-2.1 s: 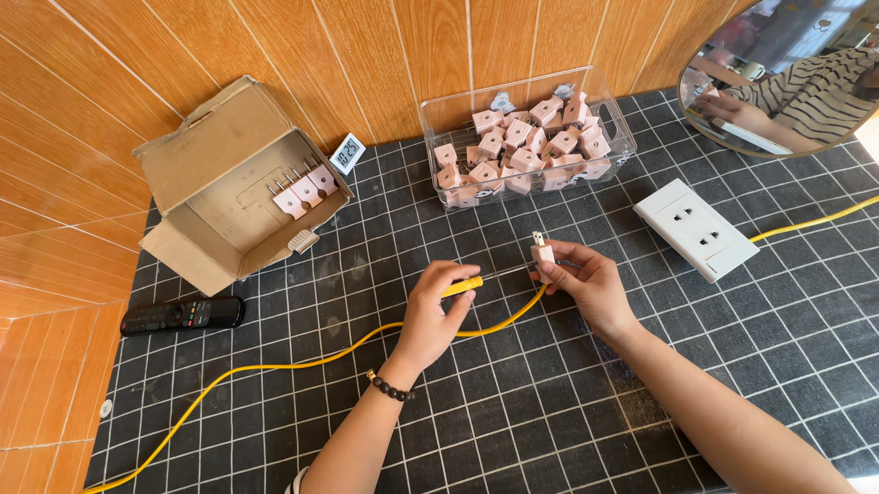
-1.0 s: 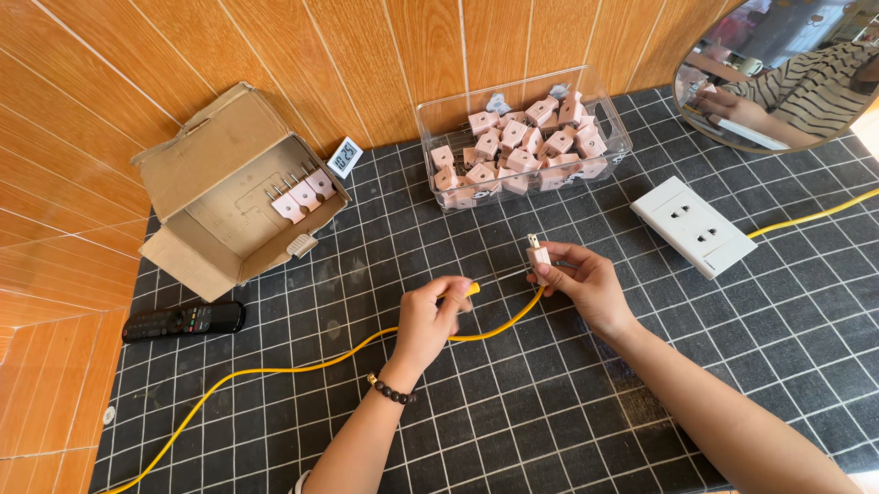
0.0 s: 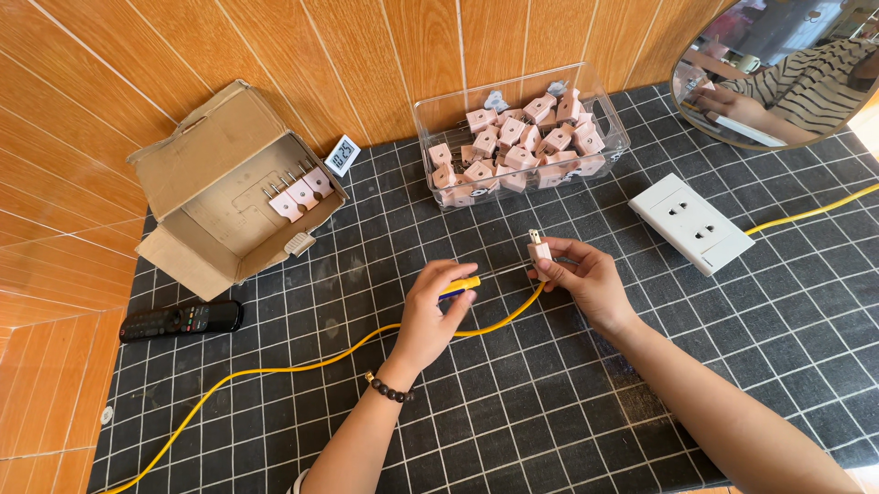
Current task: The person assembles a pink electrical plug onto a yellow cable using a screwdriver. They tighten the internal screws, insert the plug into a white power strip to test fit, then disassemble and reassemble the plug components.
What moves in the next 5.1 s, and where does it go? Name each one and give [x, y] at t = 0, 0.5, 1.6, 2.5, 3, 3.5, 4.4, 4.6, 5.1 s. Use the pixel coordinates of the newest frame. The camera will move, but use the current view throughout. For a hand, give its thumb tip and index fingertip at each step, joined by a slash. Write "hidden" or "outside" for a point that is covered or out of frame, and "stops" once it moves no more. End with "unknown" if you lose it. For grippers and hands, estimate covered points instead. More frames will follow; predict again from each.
yellow-handled screwdriver: [470, 283] [469, 283] [457, 278] [480, 321] [479, 325] [479, 322] [472, 321] stops
pink plug shell half: [540, 252] [539, 254] [559, 260] [554, 257] [559, 250] [573, 239] [598, 219] stops
pink plug shell half: [541, 257] [540, 257] [556, 271] [551, 269] [564, 261] [597, 250] stops
metal plug prong: [532, 236] [531, 237] [577, 250] [569, 248] [532, 227] [518, 223] [508, 215] [505, 214] [500, 211]
metal plug prong: [537, 237] [536, 239] [585, 253] [585, 258] [536, 234] [522, 229] [512, 223] [509, 221] [504, 218]
left hand: [470, 288]/[475, 266] [469, 289]/[475, 272] [456, 286]/[458, 271] [502, 331]/[487, 317] [495, 329]/[485, 326] [490, 324]/[482, 318] [486, 317]/[476, 316] stops
right hand: [537, 262]/[538, 241] [536, 263]/[537, 241] [545, 256]/[548, 254] [547, 257]/[537, 249] [568, 233]/[549, 227] [571, 242]/[594, 193] [501, 331]/[518, 267] [478, 352]/[484, 278] [488, 312]/[479, 252]

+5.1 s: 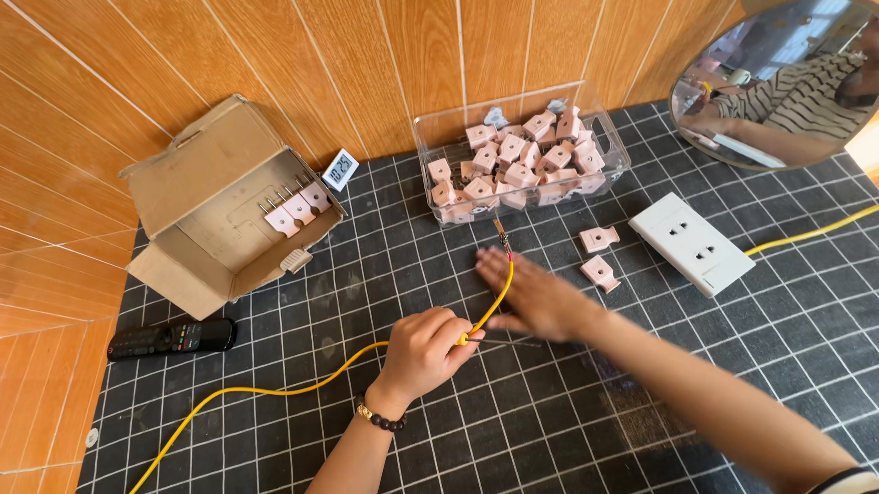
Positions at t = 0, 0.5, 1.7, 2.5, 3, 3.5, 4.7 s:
yellow-handled screwdriver: [464, 338] [479, 343] [467, 305] [458, 304] [461, 311] [493, 354] [462, 304]
metal plug prong: [499, 228] [513, 250] [521, 264] [519, 266] [523, 263] [527, 255] [520, 261]
metal plug prong: [503, 235] [520, 253] [537, 270] [530, 275] [534, 268] [546, 257] [541, 264]
left hand: [478, 333]/[469, 333] [487, 344]/[479, 342] [463, 311]/[471, 292] [442, 296]/[454, 295] [450, 301]/[459, 312] [491, 358]/[488, 344] [463, 310]/[466, 294]
right hand: [486, 328]/[476, 266] [542, 246]/[521, 259] [541, 270]/[533, 267] [526, 280]/[524, 279] [530, 274]/[526, 274] [542, 260]/[536, 257] [543, 264]/[533, 263]

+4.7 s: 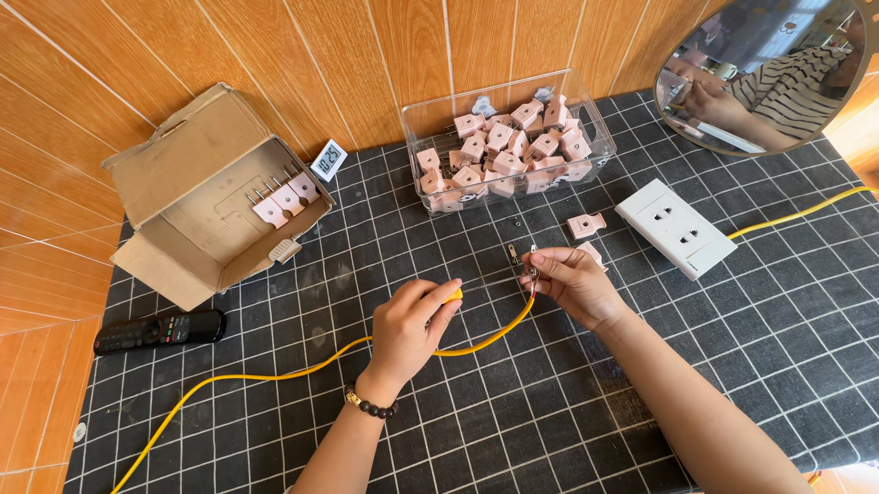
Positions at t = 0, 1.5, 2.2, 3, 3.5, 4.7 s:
yellow-handled screwdriver: [455, 295] [454, 295] [455, 300] [451, 312] [476, 339] [437, 295]
yellow cable: [308, 370] [310, 373] [308, 372] [305, 372] [305, 371] [274, 352]
metal plug prong: [533, 255] [524, 264] [524, 264] [521, 265] [534, 255] [502, 288]
left hand: [456, 301]/[459, 285] [450, 298]/[458, 288] [451, 297]/[456, 295] [443, 292]/[451, 294] [484, 342]/[479, 335] [439, 298]/[443, 279]
right hand: [535, 255]/[525, 254] [522, 265]/[520, 263] [522, 265]/[519, 261] [519, 266]/[515, 263] [538, 248]/[526, 253] [502, 295]/[497, 284]

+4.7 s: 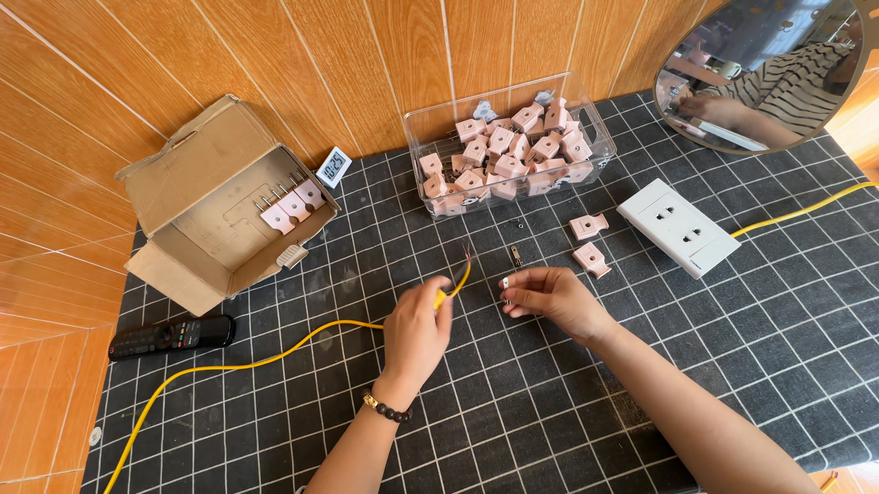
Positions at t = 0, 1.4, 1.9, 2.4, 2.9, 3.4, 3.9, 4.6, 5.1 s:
yellow-handled screwdriver: [441, 298] [478, 334] [478, 335] [478, 334] [477, 334] [463, 326] [469, 327] [456, 321] [466, 328]
pink plug shell half: [588, 225] [588, 225] [588, 225] [584, 226] [577, 221] [546, 252] [588, 228] [593, 235] [593, 235]
pink plug shell half: [592, 259] [592, 259] [592, 259] [592, 259] [592, 259] [576, 262] [564, 265] [500, 316] [497, 322]
metal plug prong: [505, 290] [501, 325] [501, 325] [501, 325] [501, 325] [492, 312] [495, 318] [488, 307] [495, 321]
left hand: [443, 300]/[446, 281] [483, 332]/[488, 324] [482, 332]/[487, 323] [481, 331]/[485, 323] [481, 331]/[486, 323] [476, 318]/[477, 314] [479, 322]/[482, 316] [475, 315]/[478, 310] [486, 323]/[487, 317]
right hand: [505, 297]/[500, 286] [511, 300]/[508, 288] [563, 272]/[571, 249] [581, 250]/[590, 221] [578, 228]/[576, 209] [541, 261]/[538, 257] [565, 266]/[577, 242] [505, 316]/[487, 318] [495, 339]/[485, 337]

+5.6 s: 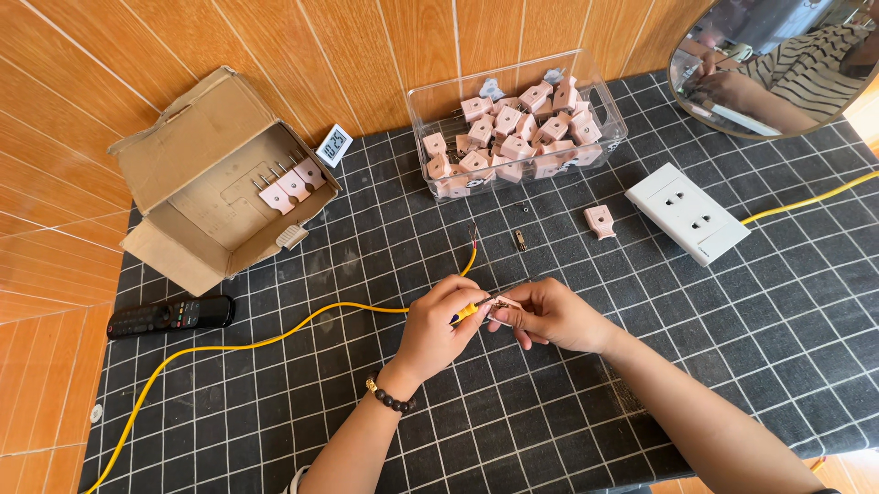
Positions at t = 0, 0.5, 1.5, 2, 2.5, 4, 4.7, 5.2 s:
yellow-handled screwdriver: [468, 310] [453, 289] [477, 289] [477, 291] [477, 295] [474, 288] stops
pink plug shell half: [504, 310] [513, 280] [541, 250] [541, 253] stops
metal plug prong: [496, 303] [495, 272] [530, 240] stops
left hand: [485, 305]/[487, 299] [471, 287]/[452, 275] [473, 300]/[480, 284] [476, 300]/[484, 288] [476, 303]/[484, 291] [476, 297]/[474, 284] [470, 293]/[473, 283] [472, 297]/[490, 287]
right hand: [496, 316]/[488, 322] [504, 287]/[491, 287] [531, 259]/[528, 239] stops

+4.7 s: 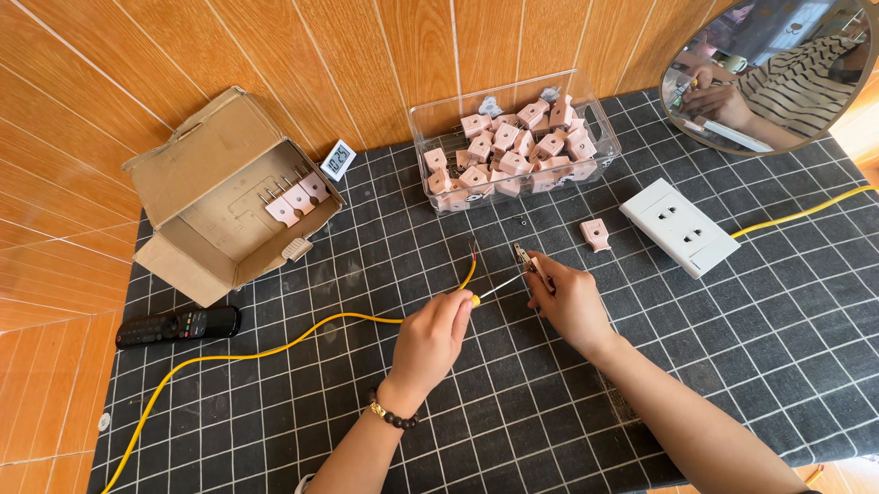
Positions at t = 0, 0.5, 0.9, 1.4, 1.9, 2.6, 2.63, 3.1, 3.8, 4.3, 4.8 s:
yellow-handled screwdriver: [475, 301] [476, 299] [478, 299] [479, 298] [477, 299] [454, 290] [454, 292] [453, 296] [465, 304] [463, 301] [471, 304]
pink plug shell half: [538, 272] [539, 273] [538, 272] [543, 268] [545, 266] [550, 259] [551, 258] [529, 282] [516, 298] [505, 318] [504, 319]
metal plug prong: [518, 252] [518, 252] [518, 252] [518, 252] [518, 252] [518, 250] [517, 251] [481, 286] [489, 306] stops
metal plug prong: [525, 257] [525, 258] [523, 256] [528, 253] [529, 253] [557, 237] [556, 236] [521, 266] [509, 279] [497, 299] [494, 300]
left hand: [469, 306]/[471, 296] [471, 310]/[488, 300] [475, 312]/[485, 306] [476, 311]/[486, 301] [475, 308]/[487, 300] [467, 298]/[462, 279] [467, 299]/[462, 281] [464, 295]/[468, 276] [476, 307]/[478, 297] [475, 306]/[479, 301] [477, 309]/[481, 305]
right hand: [529, 278]/[524, 257] [527, 277]/[525, 256] [529, 277]/[526, 256] [533, 272]/[531, 250] [533, 269]/[530, 256] [551, 240]/[536, 243] [552, 240]/[535, 245] [527, 263]/[506, 281] [516, 281]/[502, 297] [498, 300]/[494, 328] [494, 311]/[493, 332]

